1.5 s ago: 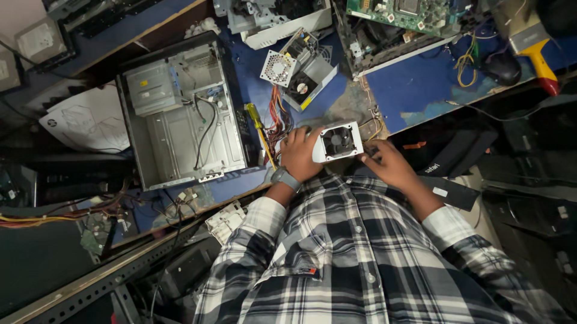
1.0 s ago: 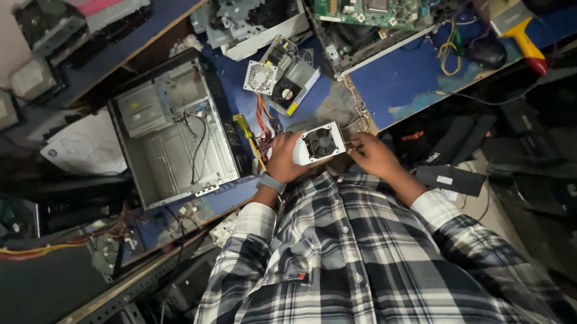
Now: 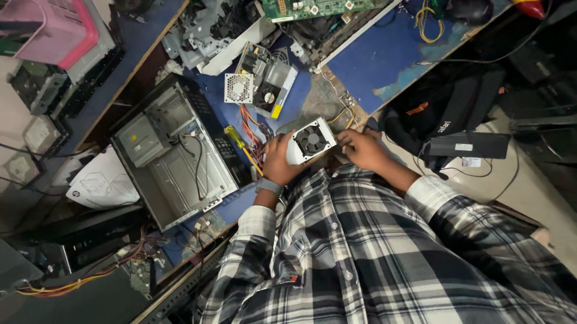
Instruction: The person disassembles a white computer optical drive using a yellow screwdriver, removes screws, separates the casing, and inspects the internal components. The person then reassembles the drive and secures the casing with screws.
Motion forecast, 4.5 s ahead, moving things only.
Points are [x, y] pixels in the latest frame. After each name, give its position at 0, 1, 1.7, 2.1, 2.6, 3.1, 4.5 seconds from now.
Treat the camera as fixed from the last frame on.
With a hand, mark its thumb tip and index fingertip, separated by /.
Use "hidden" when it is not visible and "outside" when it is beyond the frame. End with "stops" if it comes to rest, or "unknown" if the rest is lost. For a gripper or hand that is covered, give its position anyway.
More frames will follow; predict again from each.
white metal power supply unit with fan: [309, 143] [310, 145] [310, 141] [316, 140] [314, 136] stops
left hand: [306, 163]/[292, 132] [300, 158]/[284, 144] [302, 149]/[287, 136] [315, 156]/[290, 139] [309, 148]/[290, 136] [312, 153]/[299, 128] [318, 151]/[297, 127]
right hand: [344, 149]/[337, 138] [345, 143]/[347, 145] [336, 134]/[337, 120] [345, 136]/[342, 118] [345, 131]/[340, 117] [344, 132]/[323, 111] [345, 136]/[333, 109]

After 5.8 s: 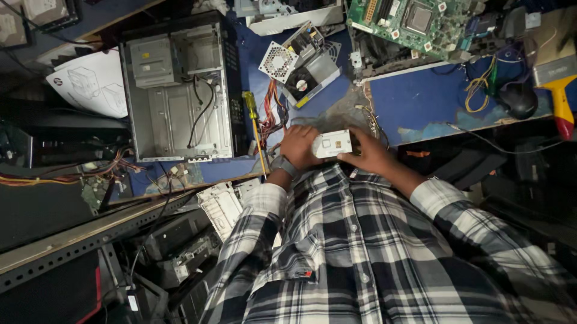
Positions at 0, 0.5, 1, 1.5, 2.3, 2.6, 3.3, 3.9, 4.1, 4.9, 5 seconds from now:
left hand: [325, 159]/[320, 136] [318, 162]/[303, 137] [315, 163]/[299, 139] [315, 162]/[298, 137] [312, 147]/[303, 138] [312, 141]/[304, 146] [321, 141]/[324, 139] [318, 141]/[321, 126] [321, 145]/[323, 127] stops
right hand: [340, 157]/[348, 127] [342, 153]/[344, 130] [346, 164]/[346, 137] [344, 162]/[343, 135] [348, 159]/[341, 145] [349, 138]/[330, 128] [333, 144]/[340, 150] [331, 136]/[338, 150] [331, 135]/[340, 150] [334, 134]/[347, 153] [334, 135]/[343, 146]

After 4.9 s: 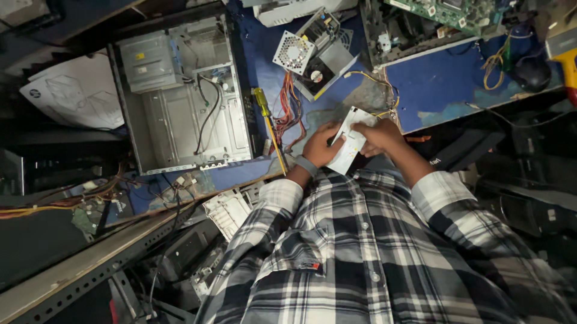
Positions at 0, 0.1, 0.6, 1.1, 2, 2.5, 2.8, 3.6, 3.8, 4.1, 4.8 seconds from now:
white metal power supply unit with fan: [350, 141] [350, 141] [350, 140] [349, 140] [352, 135] [352, 135] [342, 138] [341, 137] [339, 132] stops
left hand: [347, 136]/[345, 119] [347, 136]/[345, 118] [348, 135]/[350, 112] [354, 132]/[350, 114] [355, 124]/[352, 110] [355, 126]/[350, 119] [340, 158]/[324, 131] [328, 157]/[319, 134] [322, 154]/[311, 128] [321, 147]/[312, 129] [331, 148]/[319, 127]
right hand: [353, 126]/[366, 144] [354, 126]/[362, 138] [356, 119]/[366, 141] [353, 117]/[378, 126] [363, 137]/[353, 104] [356, 153]/[358, 116] [352, 153]/[362, 120] [358, 151]/[356, 115] [360, 142]/[361, 103] [352, 144]/[354, 111] [360, 141]/[359, 104]

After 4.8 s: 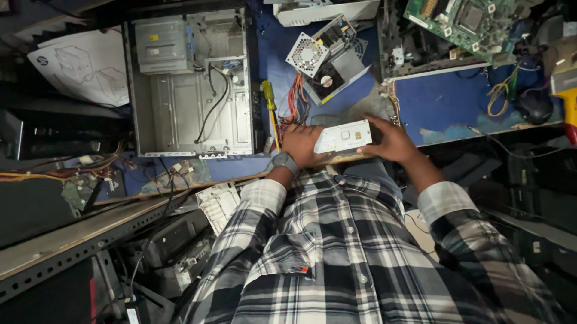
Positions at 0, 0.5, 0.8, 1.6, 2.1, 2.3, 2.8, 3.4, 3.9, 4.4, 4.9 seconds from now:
long yellow screwdriver: [273, 122] [273, 122] [273, 122] [281, 127] [376, 187] [429, 184] [493, 196] [524, 189] [476, 158] [417, 153] [406, 160]
left hand: [331, 154]/[322, 132] [328, 156]/[322, 126] [310, 158]/[302, 126] [284, 180]/[273, 162] [323, 179]/[338, 170] [394, 136]/[396, 111] [469, 103]/[471, 98] [501, 83]/[493, 79] [419, 103]/[420, 99] [347, 121]/[348, 116] [336, 128]/[339, 123]
right hand: [361, 151]/[364, 115] [353, 151]/[363, 114] [354, 153]/[363, 113] [353, 150]/[369, 122] [407, 196]/[411, 189] [435, 209]/[442, 220] [470, 231]/[465, 246] [504, 228]/[501, 245] [485, 191]/[493, 207] [444, 177]/[452, 186] [432, 184]/[440, 193]

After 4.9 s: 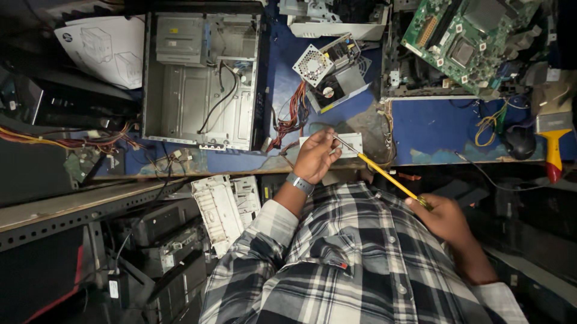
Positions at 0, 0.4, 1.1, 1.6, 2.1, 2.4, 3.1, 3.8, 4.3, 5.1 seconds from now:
long yellow screwdriver: [389, 177] [384, 186] [386, 208] [403, 206] [412, 199] [417, 195] [412, 180] [394, 159] [391, 159] [400, 151]
left hand: [328, 138]/[332, 134] [327, 144]/[332, 140] [352, 160]/[359, 156] [365, 166]/[368, 157] [369, 164]/[373, 153] [368, 161]/[374, 152] [368, 161]/[373, 154] [341, 163]/[337, 136] stops
right hand: [410, 203]/[417, 213] [413, 217]/[415, 221] [402, 249]/[406, 258] [415, 238]/[432, 242] [426, 232]/[445, 221] [431, 224]/[454, 226] [436, 206]/[450, 201] [419, 178]/[427, 164] [403, 174]/[424, 167] [437, 163]/[443, 155]

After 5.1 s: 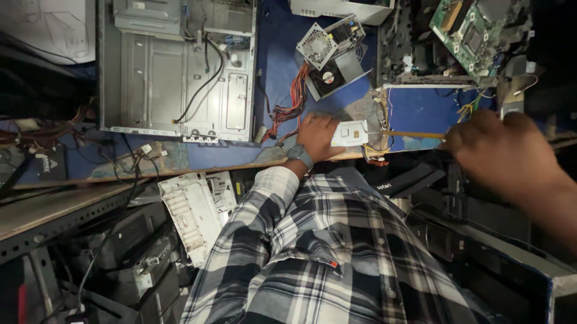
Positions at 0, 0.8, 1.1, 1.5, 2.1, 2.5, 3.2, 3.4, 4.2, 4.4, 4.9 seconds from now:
right hand: [469, 145]/[473, 138] [456, 158]/[479, 142] [468, 145]/[466, 135] [456, 148]/[487, 148] [458, 157]/[475, 146] [455, 146]/[481, 149] [460, 145]/[485, 146] [479, 156]/[474, 149] [471, 155]/[478, 149] [453, 143]/[488, 160] [462, 143]/[473, 140]

